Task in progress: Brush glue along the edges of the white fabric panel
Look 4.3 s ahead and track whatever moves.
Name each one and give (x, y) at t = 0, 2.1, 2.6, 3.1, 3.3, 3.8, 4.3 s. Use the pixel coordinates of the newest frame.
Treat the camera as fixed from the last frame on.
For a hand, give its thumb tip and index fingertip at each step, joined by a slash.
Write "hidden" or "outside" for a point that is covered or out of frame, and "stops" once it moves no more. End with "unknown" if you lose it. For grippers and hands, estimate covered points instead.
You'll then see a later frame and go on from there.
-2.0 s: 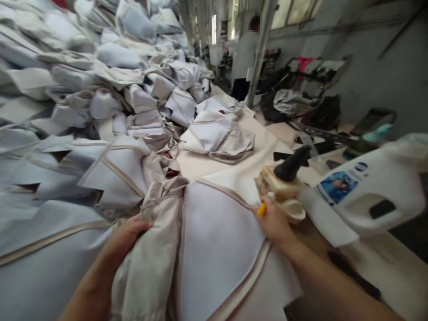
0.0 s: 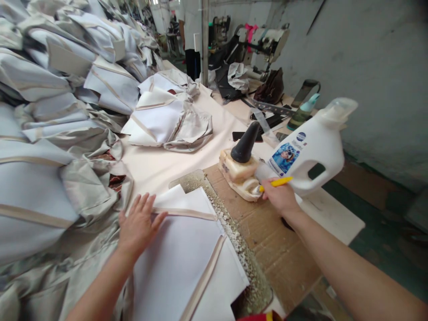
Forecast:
white fabric panel with beige strips and grey lining: (177, 263) (160, 278) (167, 267) (158, 272) stops
yellow-handled glue brush: (274, 184) (293, 193) (280, 190) (267, 186) (221, 195) (202, 184) (205, 185)
left hand: (163, 212)/(155, 197) (163, 203)/(159, 200) (155, 199)/(152, 203) (184, 211)/(184, 203) (190, 217)/(189, 210) stops
right hand: (263, 181)/(262, 188) (275, 190)/(277, 194) unknown

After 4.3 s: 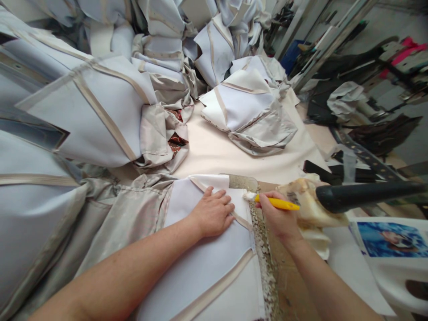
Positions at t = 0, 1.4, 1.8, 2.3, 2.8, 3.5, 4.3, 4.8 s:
yellow-handled glue brush: (272, 202) (278, 231) (280, 231) (288, 252) (302, 305) (313, 315) outside (300, 277)
left hand: (235, 219)/(234, 211) (236, 219)/(234, 212) (236, 218)/(235, 212) (245, 249)/(245, 235) (245, 257)/(245, 240) (251, 306)/(252, 279) (248, 307)/(252, 277) (247, 307)/(253, 277)
right hand: (259, 194)/(258, 199) (266, 227)/(267, 235) (267, 228)/(267, 235) (273, 239)/(271, 248) (281, 282)/(283, 300) (288, 300)/(286, 316) outside (281, 268)/(277, 273)

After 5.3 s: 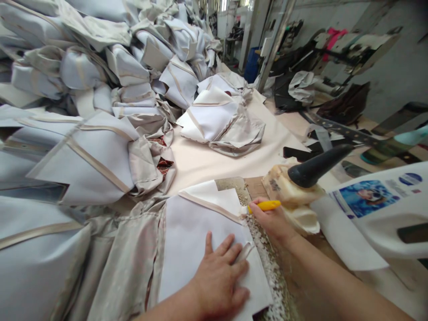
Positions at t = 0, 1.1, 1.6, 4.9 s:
white fabric panel with beige strips and grey lining: (194, 254) (194, 254) (194, 254) (199, 244)
yellow-handled glue brush: (262, 206) (270, 221) (287, 247) (312, 231)
left hand: (252, 299)/(252, 269) (249, 289)/(251, 262) (247, 288)/(251, 263) (233, 302)/(223, 288)
right hand: (249, 204)/(251, 211) (259, 219)/(260, 225) (272, 242)/(272, 250) (297, 220)/(294, 221)

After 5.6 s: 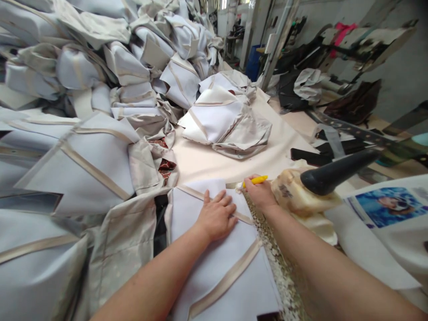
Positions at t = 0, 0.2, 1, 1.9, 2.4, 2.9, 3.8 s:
yellow-handled glue brush: (253, 182) (256, 186) (270, 206) (274, 222) (281, 233) (295, 256) (305, 298)

